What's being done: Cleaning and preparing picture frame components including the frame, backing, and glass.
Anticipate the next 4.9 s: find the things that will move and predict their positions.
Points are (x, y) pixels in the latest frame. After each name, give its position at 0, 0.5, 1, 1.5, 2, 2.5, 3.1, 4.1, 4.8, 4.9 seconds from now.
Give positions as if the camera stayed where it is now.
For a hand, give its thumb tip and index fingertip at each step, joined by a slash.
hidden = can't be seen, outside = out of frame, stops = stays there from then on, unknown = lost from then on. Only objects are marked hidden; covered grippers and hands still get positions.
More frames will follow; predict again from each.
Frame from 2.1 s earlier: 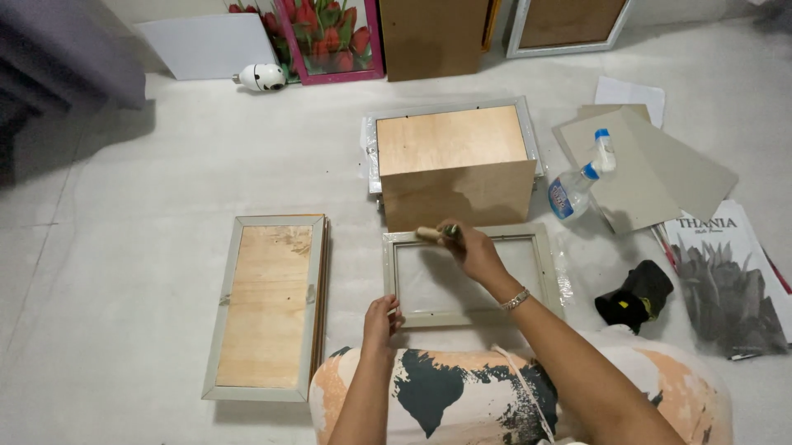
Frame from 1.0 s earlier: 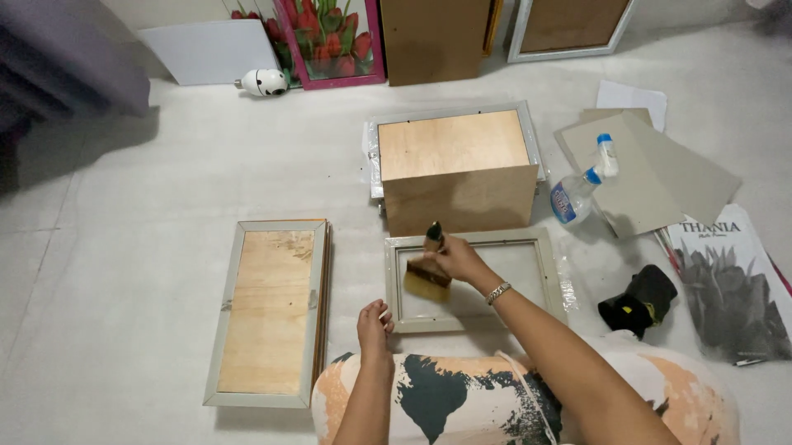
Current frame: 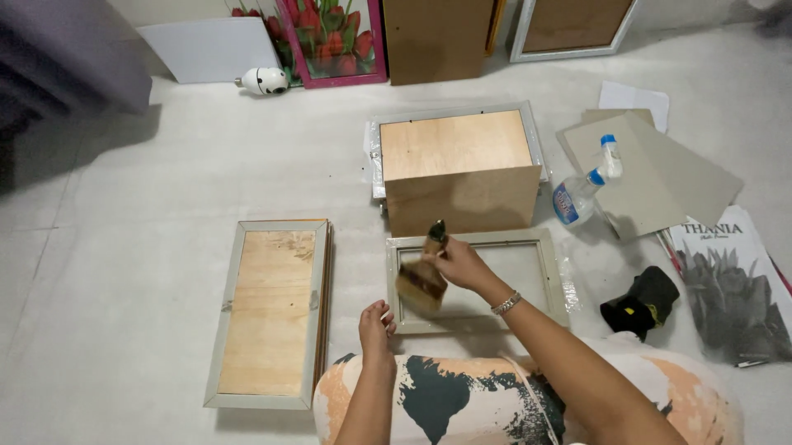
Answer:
wide wooden paintbrush with green tip: (424, 274) (452, 235) (478, 237) (495, 274) (497, 304) (500, 278) (525, 230) (527, 276) (418, 258) (426, 255)
right hand: (422, 259)/(428, 251) (451, 244)/(448, 230) (479, 243)/(478, 230) (495, 266)/(493, 259) (496, 287)/(489, 279) (500, 267)/(497, 257) (519, 239)/(522, 224) (531, 270)/(528, 262) (422, 256)/(432, 250) (432, 252)/(442, 248)

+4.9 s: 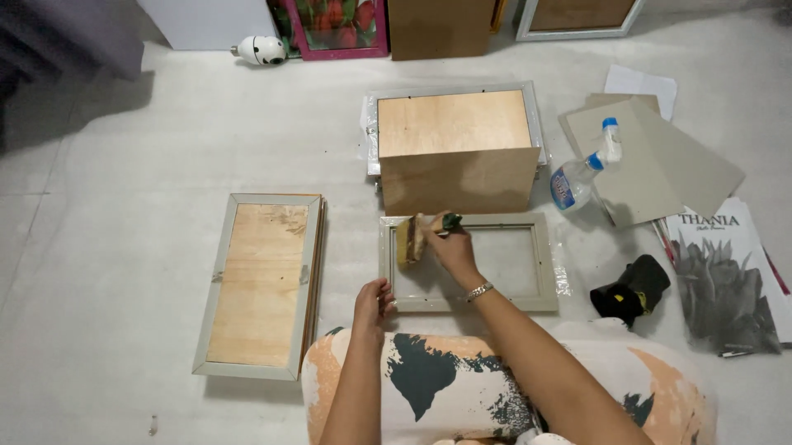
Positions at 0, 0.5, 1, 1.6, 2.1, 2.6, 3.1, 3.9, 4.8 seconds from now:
wide wooden paintbrush with green tip: (421, 236) (535, 229) (457, 259) (421, 275) (560, 265) (549, 251) (625, 215) (594, 241) (594, 241)
clear spray bottle with blue label: (577, 179) (577, 179) (577, 179) (577, 179) (577, 179) (577, 179) (577, 179) (577, 179) (593, 281)
right hand: (427, 233)/(437, 230) (523, 233)/(533, 224) (465, 257)/(476, 248) (427, 274)/(430, 262) (548, 267)/(556, 263) (546, 255)/(545, 244) (614, 232)/(621, 217) (577, 241)/(591, 230) (556, 219)/(557, 230)

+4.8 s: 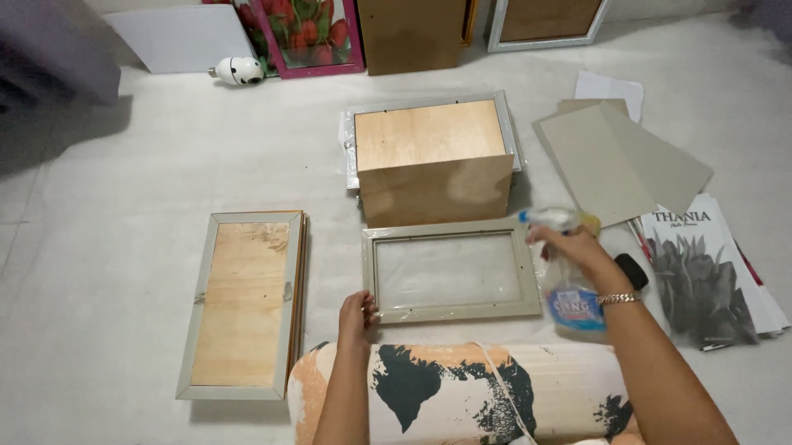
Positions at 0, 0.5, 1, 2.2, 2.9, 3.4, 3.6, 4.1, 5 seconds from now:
clear spray bottle with blue label: (572, 287) (524, 288) (507, 285) (550, 188) stops
black cloth: (626, 274) (626, 274) (626, 274) (626, 274) (615, 276) (416, 301) (393, 302) (505, 299) (397, 301)
right hand: (533, 228)/(536, 238) (488, 266)/(506, 260) (466, 269)/(479, 267) (597, 222)/(613, 212) (619, 260)/(635, 239) (428, 305)/(413, 293) (394, 306)/(385, 304) (517, 289)/(504, 297) (400, 303)/(392, 304)

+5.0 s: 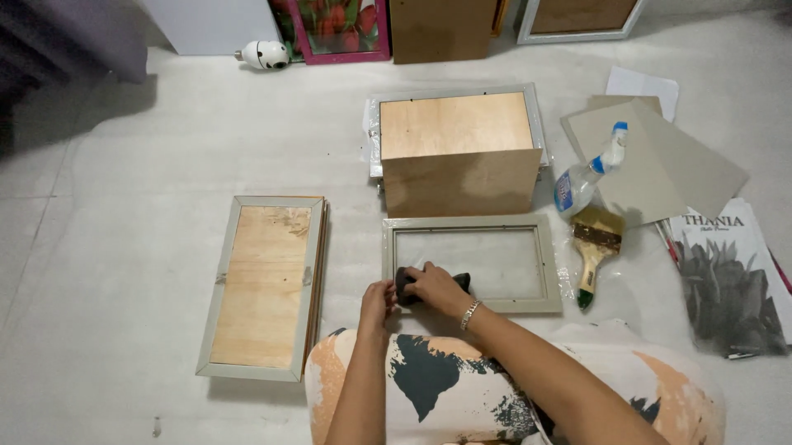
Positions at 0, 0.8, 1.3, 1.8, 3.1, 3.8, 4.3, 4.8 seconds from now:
black cloth: (423, 287) (480, 271) (435, 265) (521, 258) (493, 251) (423, 249) (529, 251) (464, 257)
right hand: (419, 292)/(411, 293) (479, 274)/(466, 276) (432, 269)/(422, 268) (524, 264)/(509, 262) (494, 262)/(480, 249) (425, 255)/(407, 246) (528, 257)/(514, 242) (461, 263)/(455, 240)

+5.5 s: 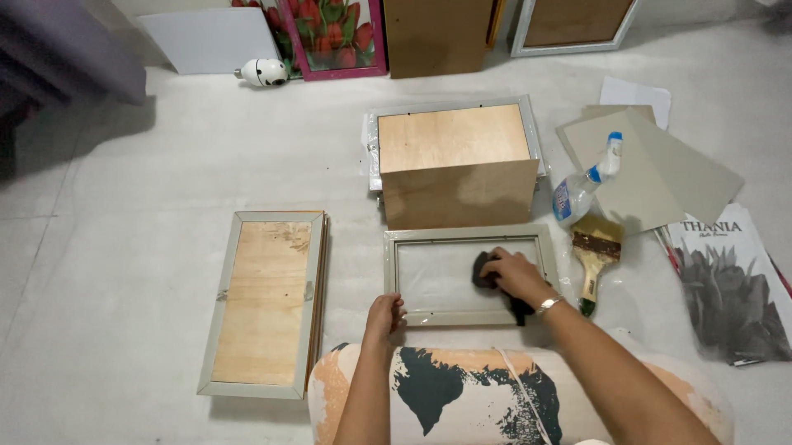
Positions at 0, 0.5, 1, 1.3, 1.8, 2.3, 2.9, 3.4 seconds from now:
black cloth: (495, 277) (477, 284) (446, 288) (538, 284) (451, 285) (465, 289) (500, 288) (421, 293)
right hand: (500, 279)/(486, 276) (481, 285)/(466, 280) (453, 290)/(440, 292) (539, 278)/(526, 287) (455, 289)/(440, 287) (468, 287)/(459, 295) (506, 289)/(491, 293) (417, 301)/(411, 298)

